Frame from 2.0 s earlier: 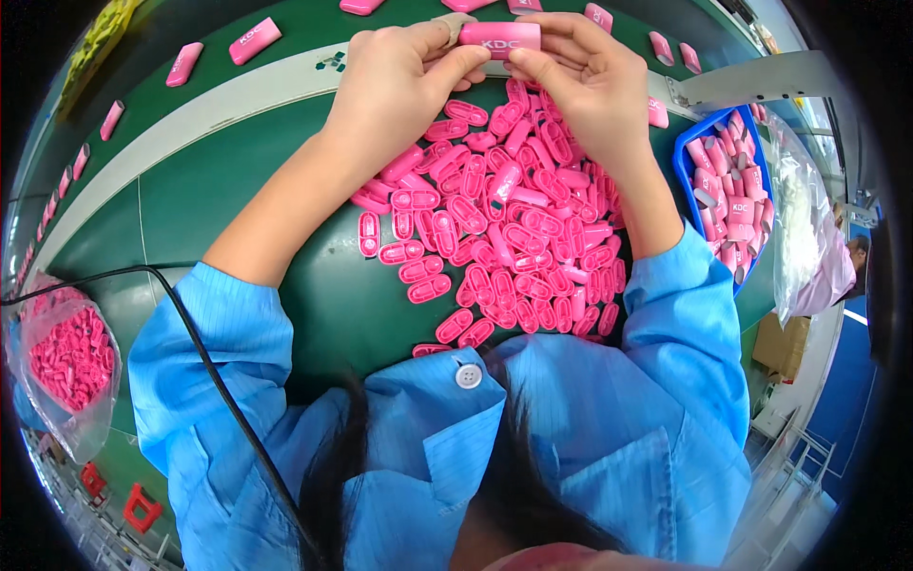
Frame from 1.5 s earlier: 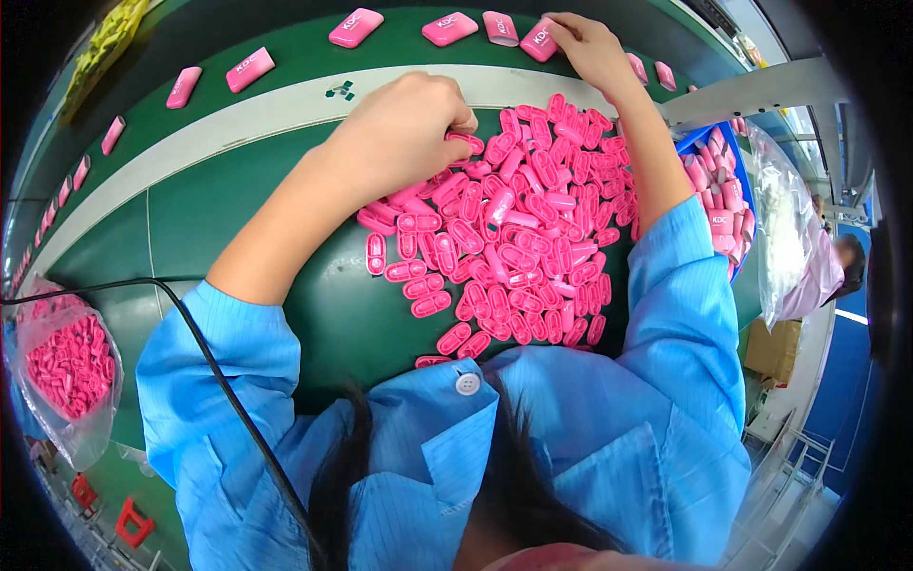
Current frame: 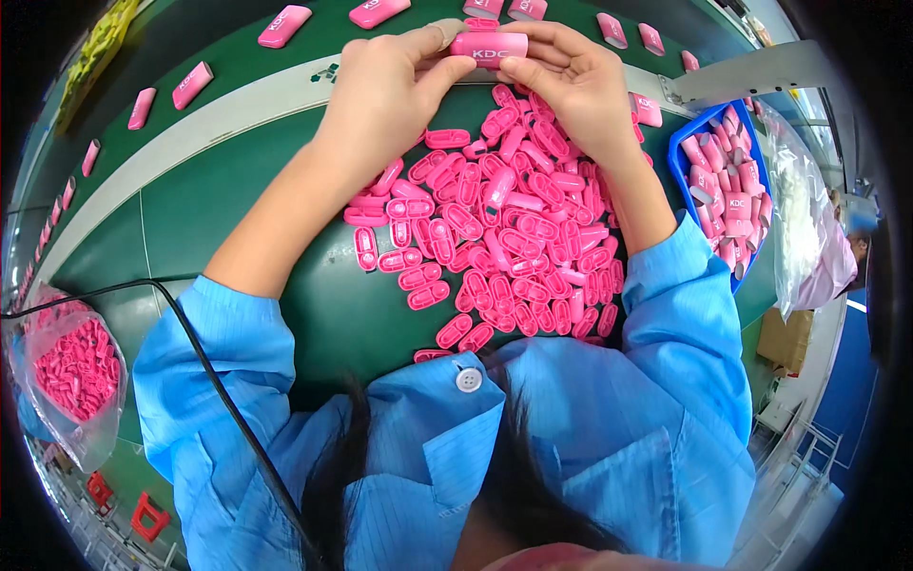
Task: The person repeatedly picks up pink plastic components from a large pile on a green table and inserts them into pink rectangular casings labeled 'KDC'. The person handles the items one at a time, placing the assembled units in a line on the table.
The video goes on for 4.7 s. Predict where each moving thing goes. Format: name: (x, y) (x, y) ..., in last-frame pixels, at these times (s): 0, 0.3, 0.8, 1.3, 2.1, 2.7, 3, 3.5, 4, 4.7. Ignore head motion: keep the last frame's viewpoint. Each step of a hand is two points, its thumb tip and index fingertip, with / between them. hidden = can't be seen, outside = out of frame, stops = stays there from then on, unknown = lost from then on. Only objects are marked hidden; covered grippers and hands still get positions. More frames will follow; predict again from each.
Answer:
pink KDC casing: (484, 6) (484, 6) (484, 6) (484, 6) (484, 6) (484, 6) (484, 6) outside (515, 24) (511, 30)
pink KDC casing: (492, 50) (503, 38) (540, 19) (502, 8) outside stops
pink KDC casing: (528, 6) (528, 6) (528, 6) (504, 37) (503, 45) (450, 8) (453, 16) (355, 20) (246, 48) (246, 48)
pink oval plastic cap: (482, 24) (482, 24) (482, 24) (482, 24) hidden hidden (362, 32) (380, 16) (458, 21) (476, 25)
pink oval plastic cap: hidden hidden (494, 104) (463, 40) (460, 38) (425, 17) hidden hidden hidden hidden
left hand: (465, 68)/(457, 27) (487, 69)/(491, 33) (500, 110)/(502, 87) (454, 40)/(461, 27) (467, 47)/(460, 32) (412, 12)/outside (351, 40)/(334, 29) (381, 28)/(376, 18) (464, 29)/(471, 24) (479, 39)/(476, 25)
right hand: (513, 60)/(507, 25) (517, 39)/(515, 11) outside (520, 38)/(514, 18) (508, 55)/(505, 28) (471, 11)/outside outside outside (519, 39)/(524, 15) (525, 41)/(523, 17)

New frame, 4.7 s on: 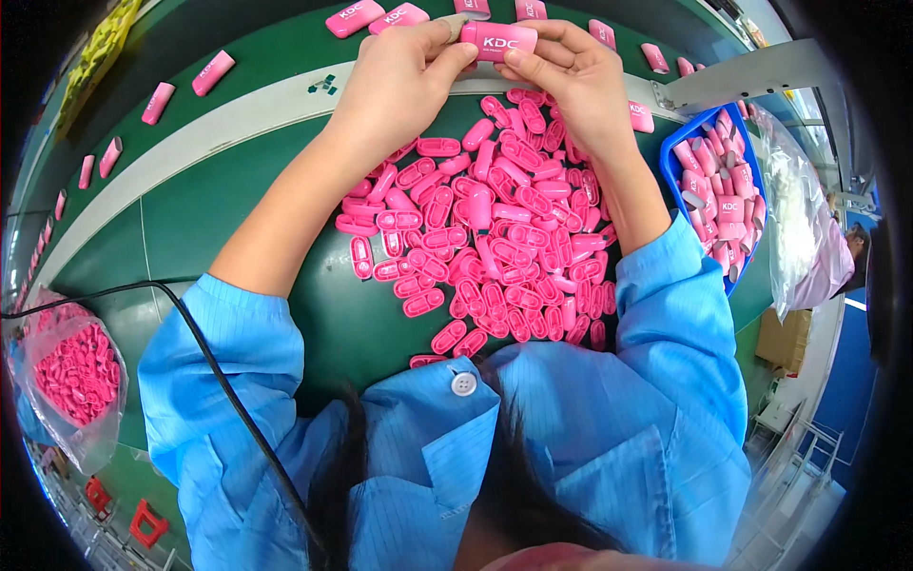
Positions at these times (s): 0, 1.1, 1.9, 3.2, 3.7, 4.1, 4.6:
pink KDC casing: (501, 41) (528, 21) (405, 10) stops
pink KDC casing: (472, 6) (472, 6) (442, 40) (342, 29) (293, 39) stops
pink KDC casing: hidden (494, 8) (494, 8) hidden (399, 16) (445, 44) (428, 53)
pink oval plastic cap: (401, 148) (401, 142) (406, 48) (339, 40) hidden hidden hidden
pink oval plastic cap: hidden hidden hidden hidden (383, 97) (397, 96) (385, 56)
left hand: (469, 51)/(467, 37) (397, 146)/(392, 122) (407, 58)/(409, 52) (336, 61)/(336, 30) (374, 100)/(378, 85) (386, 98)/(379, 84) (385, 58)/(391, 37)
right hand: (515, 52)/(514, 28) outside (450, 43)/(446, 31) (366, 20)/(374, 13) (380, 0)/(401, 0) (443, 25)/(458, 35) (434, 54)/(429, 37)

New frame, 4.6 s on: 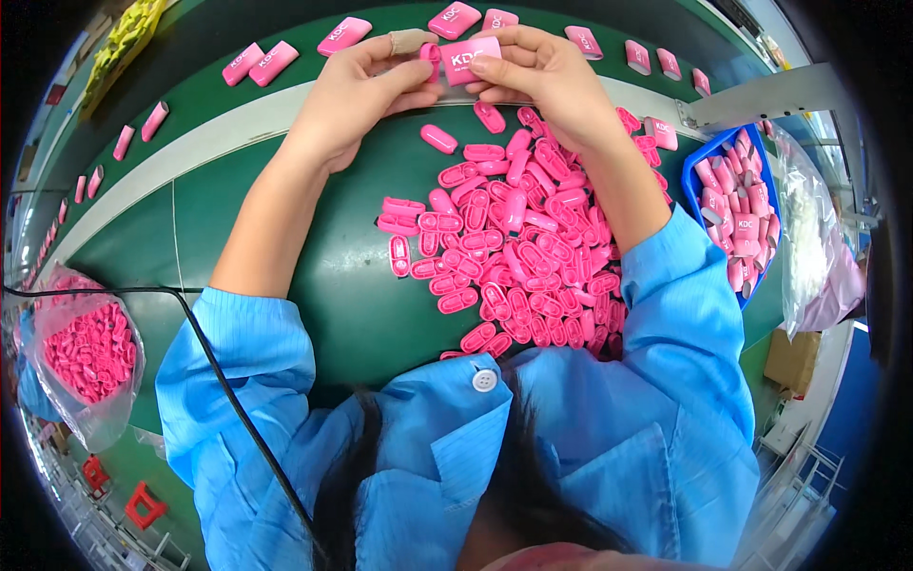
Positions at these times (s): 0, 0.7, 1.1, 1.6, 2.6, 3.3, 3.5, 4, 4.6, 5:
pink KDC casing: (469, 60) (471, 56) (473, 57) (471, 57) (304, 46) stops
pink KDC casing: (499, 20) (499, 20) (499, 20) (499, 20) (499, 20) (499, 20) (499, 20) (337, 40) (500, 49) (496, 66)
pink KDC casing: hidden hidden hidden hidden (482, 50) (466, 72) (473, 49) (430, 40) (376, 34) (376, 34)
pink oval plastic cap: (438, 138) (438, 138) (438, 138) (434, 111) (427, 56) (435, 64) (450, 51) hidden hidden hidden
pink oval plastic cap: (489, 116) (489, 116) (489, 116) (489, 116) (489, 116) (489, 116) (489, 116) (472, 86) (449, 51) (461, 59)
left hand: (430, 62)/(435, 42) (434, 61)/(430, 37) (444, 67)/(440, 39) (463, 91)/(456, 40) (431, 57)/(434, 47) (446, 87)/(431, 59) (461, 94)/(447, 30) (480, 126)/(483, 100) (464, 66)/(456, 55) (469, 71)/(456, 54)
right hand: (476, 62)/(471, 45) (478, 59)/(471, 42) (485, 66)/(478, 45) (485, 63)/(478, 40) (496, 53)/(491, 34) (478, 77)/(474, 51) (482, 49)/(484, 24) (345, 20)/(364, 9) (506, 51)/(499, 30) (500, 70)/(494, 49)

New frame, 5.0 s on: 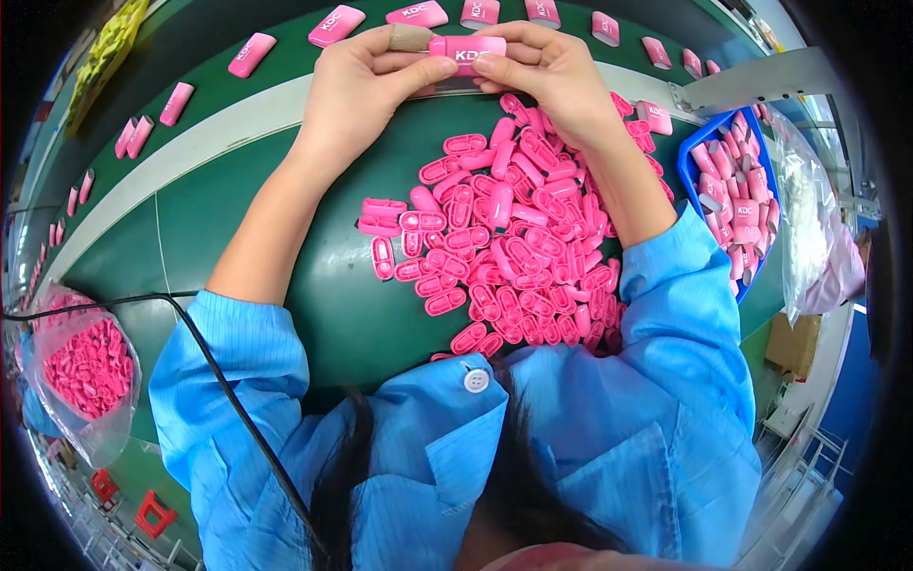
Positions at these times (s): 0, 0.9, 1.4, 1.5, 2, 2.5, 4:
pink KDC casing: (475, 56) (466, 24) (452, 18) (448, 16) (426, 8) (426, 8) (422, 21)
pink KDC casing: (479, 11) (479, 11) (407, 15) (411, 14) (467, 62) (471, 54) hidden
pink oval plastic cap: (438, 50) (452, 36) hidden hidden hidden hidden hidden
pink oval plastic cap: (465, 144) (465, 144) (460, 126) (450, 113) (439, 83) (434, 48) hidden
left hand: (449, 62)/(436, 46) (430, 69)/(395, 15) (453, 129)/(450, 107) (451, 115)/(448, 93) (459, 95)/(456, 69) (436, 58)/(437, 43) (435, 99)/(432, 75)
right hand: (482, 60)/(476, 38) (480, 20)/(473, 1) outside outside (469, 73)/(468, 43) (484, 56)/(477, 39) (446, 18)/(447, 6)

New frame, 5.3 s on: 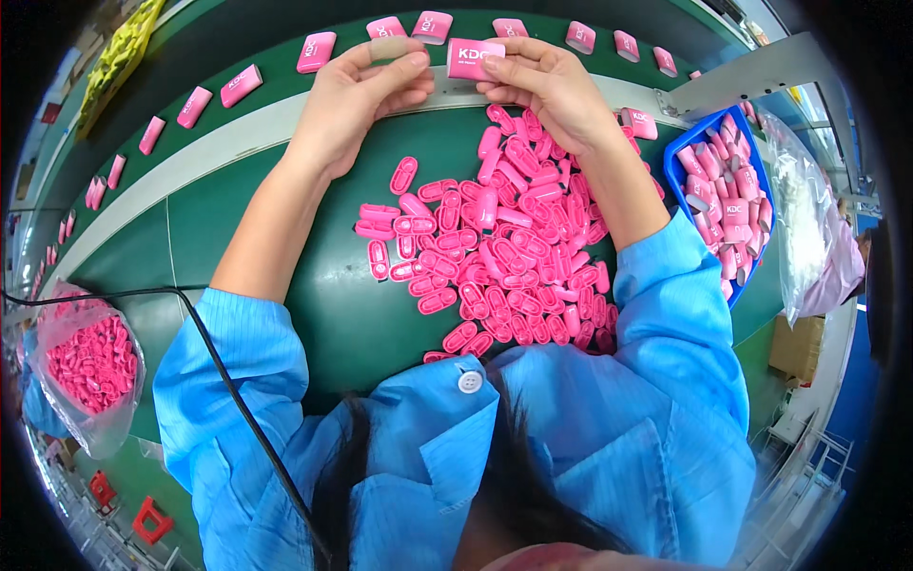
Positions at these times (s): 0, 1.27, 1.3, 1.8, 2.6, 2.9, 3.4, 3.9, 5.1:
pink KDC casing: (432, 26) (432, 26) (432, 26) (432, 26) (432, 26) (312, 50) (452, 82) (468, 103) hidden
pink KDC casing: (475, 59) (457, 72) (458, 76) (460, 75) (422, 45) (422, 45) (422, 45) (392, 35) hidden
pink oval plastic cap: (404, 174) (404, 174) (404, 174) (404, 174) (404, 174) (406, 167) (411, 167) (386, 166) (375, 132)
left hand: (417, 61)/(422, 51) (427, 88)/(418, 69) (425, 88)/(416, 70) (425, 78)/(426, 58) (363, 151)/(409, 137) (380, 178)/(398, 148) (405, 181)/(415, 152) (438, 371)/(449, 268) (374, 150)/(366, 115)
right hand: (490, 62)/(480, 51) (465, 84)/(465, 53) (465, 83)/(464, 53) (475, 80)/(467, 56) (363, 20)/(371, 16) (315, 37)/(330, 27) (451, 82)/(454, 61) (387, 60)/(399, 23) (611, 25)/(608, 10)

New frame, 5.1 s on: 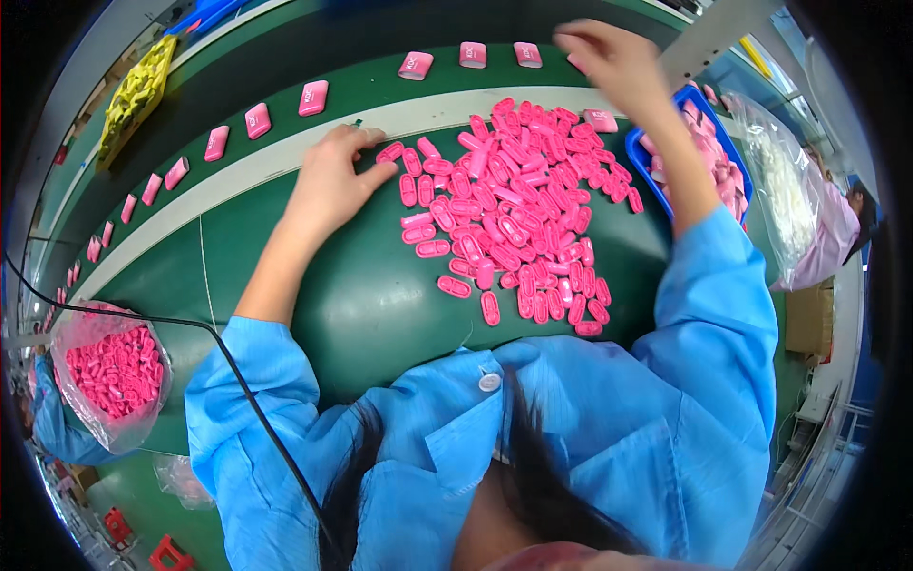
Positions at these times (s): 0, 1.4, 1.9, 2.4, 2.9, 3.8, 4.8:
pink KDC casing: hidden (502, 58) (495, 77) (491, 89) (483, 86) (441, 66) (441, 66)
pink KDC casing: hidden hidden (541, 57) (541, 57) (541, 57) (497, 73) (490, 88)
pink oval plastic cap: (389, 153) (452, 100) (454, 86) (467, 86) (462, 89) hidden hidden
pink oval plastic cap: hidden (452, 148) (452, 148) (452, 148) (458, 130) (470, 97) (466, 89)
left hand: (390, 167)/(381, 139) (450, 98)/(456, 83) (453, 86)/(457, 84) (471, 93)/(460, 80) (474, 107)/(459, 80) (477, 105)/(468, 91) (472, 102)/(468, 97)
right hand: (566, 43)/(563, 31) (548, 48)/(547, 42) (496, 76)/(489, 64) (496, 93)/(491, 76) (486, 89)/(481, 75) (494, 81)/(488, 73) (493, 97)/(485, 83)

